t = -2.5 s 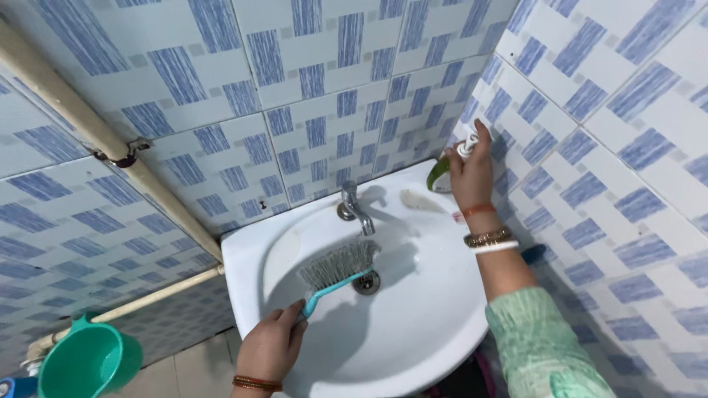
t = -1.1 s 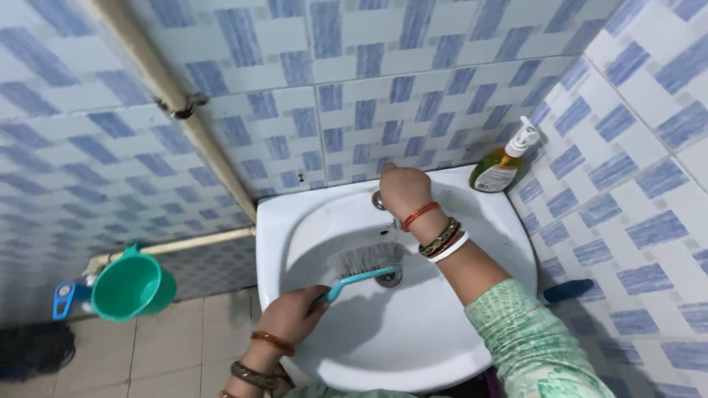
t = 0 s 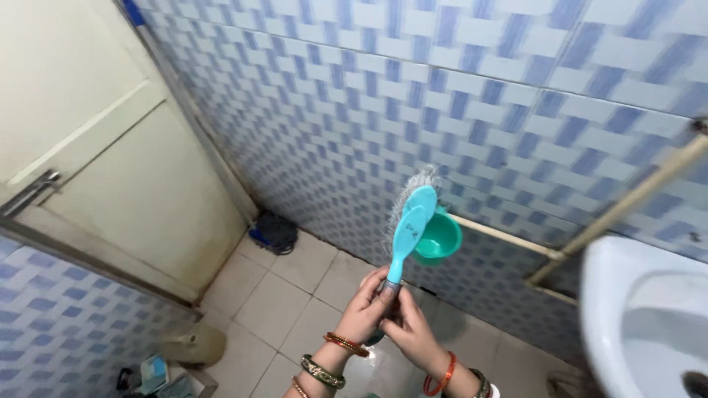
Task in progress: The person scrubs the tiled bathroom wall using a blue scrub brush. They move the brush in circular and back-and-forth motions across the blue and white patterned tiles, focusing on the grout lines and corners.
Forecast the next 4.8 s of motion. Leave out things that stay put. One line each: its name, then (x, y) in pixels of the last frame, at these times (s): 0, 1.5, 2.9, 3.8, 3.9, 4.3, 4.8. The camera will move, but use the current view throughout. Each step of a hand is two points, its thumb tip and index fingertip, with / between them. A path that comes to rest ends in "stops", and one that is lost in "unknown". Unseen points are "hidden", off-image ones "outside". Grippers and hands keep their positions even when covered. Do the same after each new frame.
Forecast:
turquoise scrub brush with grey bristles: (407, 234) (263, 137) (261, 147) (214, 74) (196, 72) (192, 109) (151, 81)
left hand: (389, 291)/(391, 271) (187, 145)/(188, 129) (227, 133)/(214, 112) (187, 110)/(172, 86) (181, 109)/(166, 85) (178, 114)/(161, 86) (153, 150)/(146, 129)
right hand: (381, 321)/(383, 285) (282, 170)/(279, 145) (269, 168)/(277, 161) (231, 114)/(241, 119) (216, 112)/(226, 114) (209, 138)/(219, 140) (172, 110)/(186, 117)

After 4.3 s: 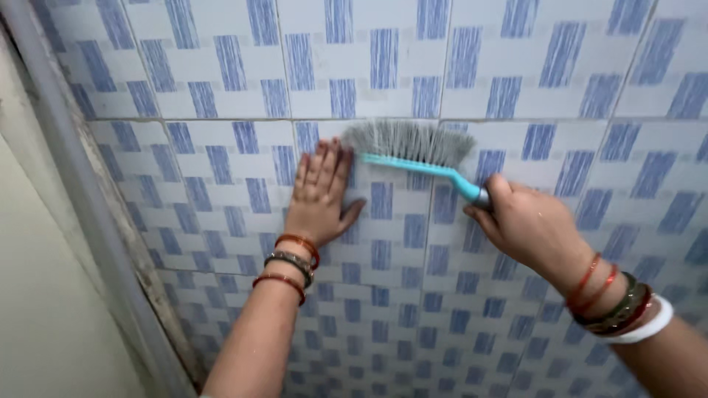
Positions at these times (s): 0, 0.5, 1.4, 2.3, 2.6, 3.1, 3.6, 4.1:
turquoise scrub brush with grey bristles: (423, 164) (348, 129) (213, 172) (269, 260) (227, 149) (280, 177) (274, 259) (206, 254)
left hand: (365, 198)/(346, 148) (278, 302)/(262, 267) (210, 319)/(193, 284) (217, 316)/(194, 280) (221, 313)/(199, 277) (213, 316)/(190, 282) stops
right hand: (469, 208)/(497, 204) (396, 168)/(425, 176) (250, 207)/(283, 203) (321, 267)/(342, 257) (267, 186)/(298, 188) (327, 203)/(361, 203) (334, 273)/(348, 256) (240, 271)/(273, 265)

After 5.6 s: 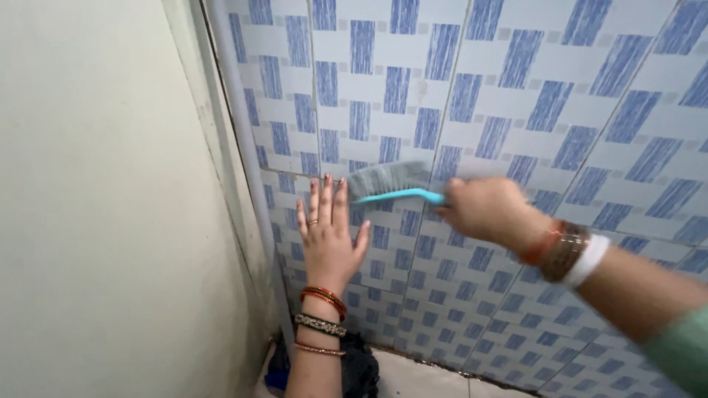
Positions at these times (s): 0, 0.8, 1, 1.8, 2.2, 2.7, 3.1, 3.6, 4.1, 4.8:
turquoise scrub brush with grey bristles: (400, 190) (413, 166) (452, 40) (432, 55) (436, 189) (367, 156) (519, 59) (397, 206) (341, 167) (312, 196)
left hand: (365, 221)/(341, 180) (366, 225)/(345, 185) (364, 223)/(343, 181) (355, 230)/(336, 188) (353, 233)/(334, 189) (354, 235)/(333, 192) (335, 233)/(311, 193) (339, 238)/(314, 198) (374, 231)/(355, 202) (334, 215)/(322, 202)
right hand: (441, 211)/(470, 217) (461, 187)/(496, 190) (496, 93)/(538, 102) (464, 100)/(496, 109) (484, 215)/(523, 213) (408, 180)/(446, 181) (508, 86)/(549, 91) (440, 225)/(470, 224) (377, 200)/(407, 189) (395, 191)/(377, 170)

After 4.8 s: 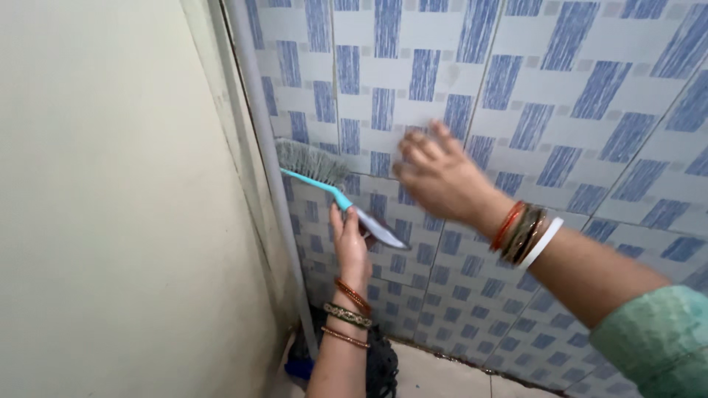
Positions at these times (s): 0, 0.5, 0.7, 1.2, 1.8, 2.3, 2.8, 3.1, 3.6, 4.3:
turquoise scrub brush with grey bristles: (330, 188) (299, 175) (283, 128) (315, 171) (327, 137) (287, 116) (264, 78) (294, 184) (295, 145) (298, 139)
left hand: (351, 207)/(339, 195) (314, 209)/(303, 191) (301, 169)/(287, 149) (323, 206)/(311, 185) (337, 176)/(323, 154) (305, 163)/(293, 149) (284, 119)/(269, 104) (309, 218)/(298, 203) (311, 185)/(296, 170) (315, 181)/(306, 168)
right hand: (413, 185)/(395, 163) (434, 158)/(407, 123) (432, 159)/(408, 124) (428, 165)/(408, 130) (431, 158)/(410, 126) (426, 161)/(407, 130) stops

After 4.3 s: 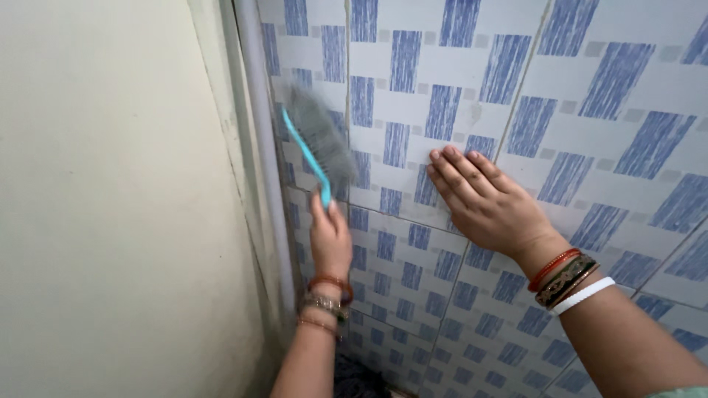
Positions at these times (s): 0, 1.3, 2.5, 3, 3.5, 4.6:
turquoise scrub brush with grey bristles: (321, 161) (347, 166) (351, 200) (356, 237) (339, 275) (339, 201)
left hand: (333, 205)/(326, 191) (348, 216)/(338, 198) (347, 245)/(340, 226) (356, 277)/(344, 260) (363, 299)/(361, 303) (298, 330)/(310, 294)
right hand: (450, 198)/(431, 165) (449, 213)/(424, 182) (448, 215)/(423, 184) (451, 216)/(427, 186) (368, 343)/(371, 303) (372, 268)/(362, 238)

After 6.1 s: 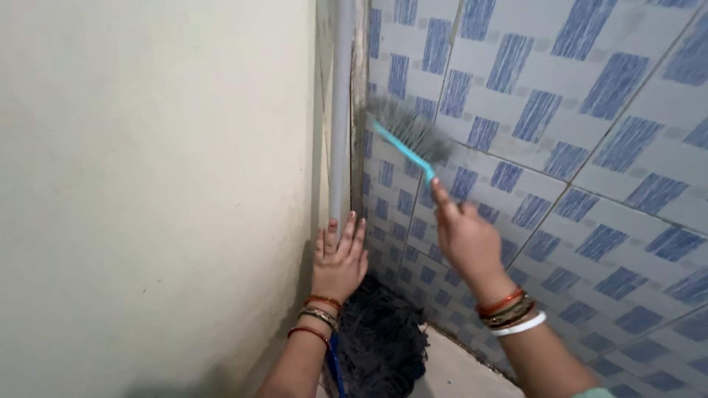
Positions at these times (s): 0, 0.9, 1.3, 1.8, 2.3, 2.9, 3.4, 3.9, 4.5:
turquoise scrub brush with grey bristles: (412, 148) (388, 258) (411, 165) (388, 203) (386, 281) (379, 278) (401, 240) (412, 198) (405, 184)
left hand: (364, 251)/(362, 220) (356, 244)/(368, 224) (358, 244)/(367, 224) (371, 232)/(373, 225) (369, 233)/(369, 231) (367, 233)/(375, 212) (372, 232)/(383, 208) (370, 228)/(384, 204) (364, 226)/(382, 201)
right hand: (438, 213)/(434, 183) (422, 293)/(406, 263) (443, 228)/(436, 197) (430, 251)/(417, 225) (417, 309)/(403, 285) (410, 308)/(395, 285) (430, 286)/(417, 258) (441, 261)/(433, 233) (438, 241)/(432, 215)

